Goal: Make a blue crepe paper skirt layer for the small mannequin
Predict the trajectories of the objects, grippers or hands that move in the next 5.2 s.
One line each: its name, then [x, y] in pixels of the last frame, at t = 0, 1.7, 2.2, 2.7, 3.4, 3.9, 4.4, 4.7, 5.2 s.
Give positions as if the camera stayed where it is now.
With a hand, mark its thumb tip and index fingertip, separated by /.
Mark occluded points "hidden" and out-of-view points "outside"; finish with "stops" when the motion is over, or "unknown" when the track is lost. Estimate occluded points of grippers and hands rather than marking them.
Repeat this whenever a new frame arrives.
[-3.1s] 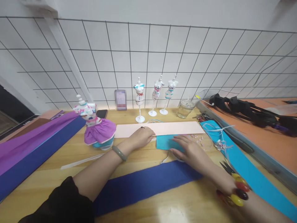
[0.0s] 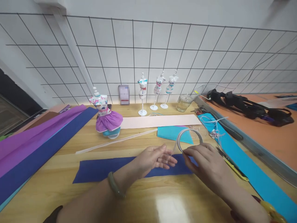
roll of white double-sided tape: [190, 142] [181, 221] outside outside [198, 220] [161, 203] [140, 187] [142, 176] [142, 176]
left hand: [166, 144]/[173, 155] [108, 200]/[97, 220] [143, 207]/[148, 175] [169, 190]/[168, 167] [133, 199]/[133, 201] [99, 206]/[96, 215] [88, 180]/[84, 186] stops
right hand: [187, 155]/[185, 155] [161, 204]/[155, 205] unknown

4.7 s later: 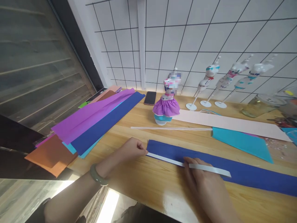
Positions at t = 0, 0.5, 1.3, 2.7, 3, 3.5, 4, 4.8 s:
roll of white double-sided tape: [210, 170] [210, 171] [211, 169] [209, 168] [208, 167] [208, 168] [205, 167] [201, 167]
left hand: [148, 152]/[143, 155] [147, 152]/[143, 154] [149, 152]/[144, 155] [146, 152]/[142, 155] [145, 152]/[143, 155] [146, 151]/[141, 154] [146, 151]/[140, 153] [142, 148]/[135, 149]
right hand: [185, 165]/[183, 161] [187, 165]/[186, 164] [188, 164]/[188, 167] [186, 162]/[188, 170] [185, 162]/[188, 168] [186, 162]/[189, 170] [186, 162]/[189, 169] [187, 163]/[186, 167]

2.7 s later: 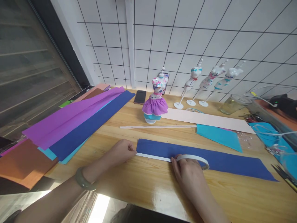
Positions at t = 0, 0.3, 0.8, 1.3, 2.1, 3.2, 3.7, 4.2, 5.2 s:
roll of white double-sided tape: [193, 162] [193, 161] [193, 162] [190, 162] [187, 162] [209, 169] [220, 165] [238, 171] [234, 170]
left hand: [135, 152]/[132, 155] [135, 152]/[132, 155] [135, 151]/[130, 154] [136, 151]/[130, 153] [131, 148]/[124, 150] [164, 166]/[173, 157] unknown
right hand: [173, 158]/[176, 166] [173, 158]/[176, 164] [174, 158]/[176, 165] [173, 158]/[176, 164] [175, 159]/[174, 163] [191, 164]/[190, 155] [203, 163]/[202, 154] [216, 168]/[215, 159] [213, 165]/[214, 156]

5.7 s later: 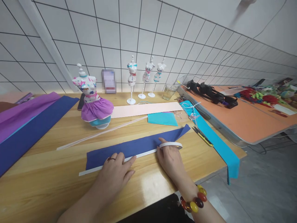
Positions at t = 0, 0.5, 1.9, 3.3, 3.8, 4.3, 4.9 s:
roll of white double-sided tape: [171, 146] [170, 146] [182, 144] [185, 140] [186, 139] [191, 138] [195, 137]
left hand: [130, 168]/[135, 157] [131, 168]/[135, 158] [152, 159]/[158, 149] [150, 159]/[157, 148] [149, 159]/[160, 149] [150, 159]/[158, 153] [151, 156]/[161, 150]
right hand: [160, 148]/[159, 140] [160, 148]/[159, 139] [170, 144]/[170, 142] [175, 142]/[173, 138] [176, 142]/[174, 138] [181, 141]/[179, 139] [184, 140]/[183, 134]

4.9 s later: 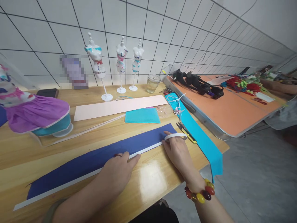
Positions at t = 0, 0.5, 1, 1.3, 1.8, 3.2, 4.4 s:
roll of white double-sided tape: [176, 137] [178, 136] [182, 135] [185, 134] [188, 132] [188, 130] [188, 130]
left hand: [124, 166]/[139, 155] [122, 166]/[138, 156] [122, 167]/[139, 155] [122, 167]/[139, 156] [122, 167]/[139, 156] [106, 179]/[119, 171] outside
right hand: [165, 140]/[164, 134] [166, 140]/[165, 137] [172, 138]/[170, 136] [174, 137]/[173, 135] [178, 135]/[177, 133] [178, 148]/[173, 140] outside

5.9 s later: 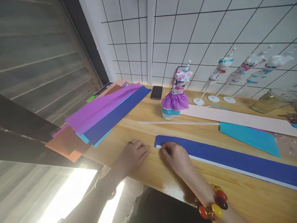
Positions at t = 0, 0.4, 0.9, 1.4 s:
white tape backing strip: [220, 166] [224, 166] [245, 175] [269, 183]
right hand: [165, 148]/[162, 152] [180, 152]/[176, 155] outside outside

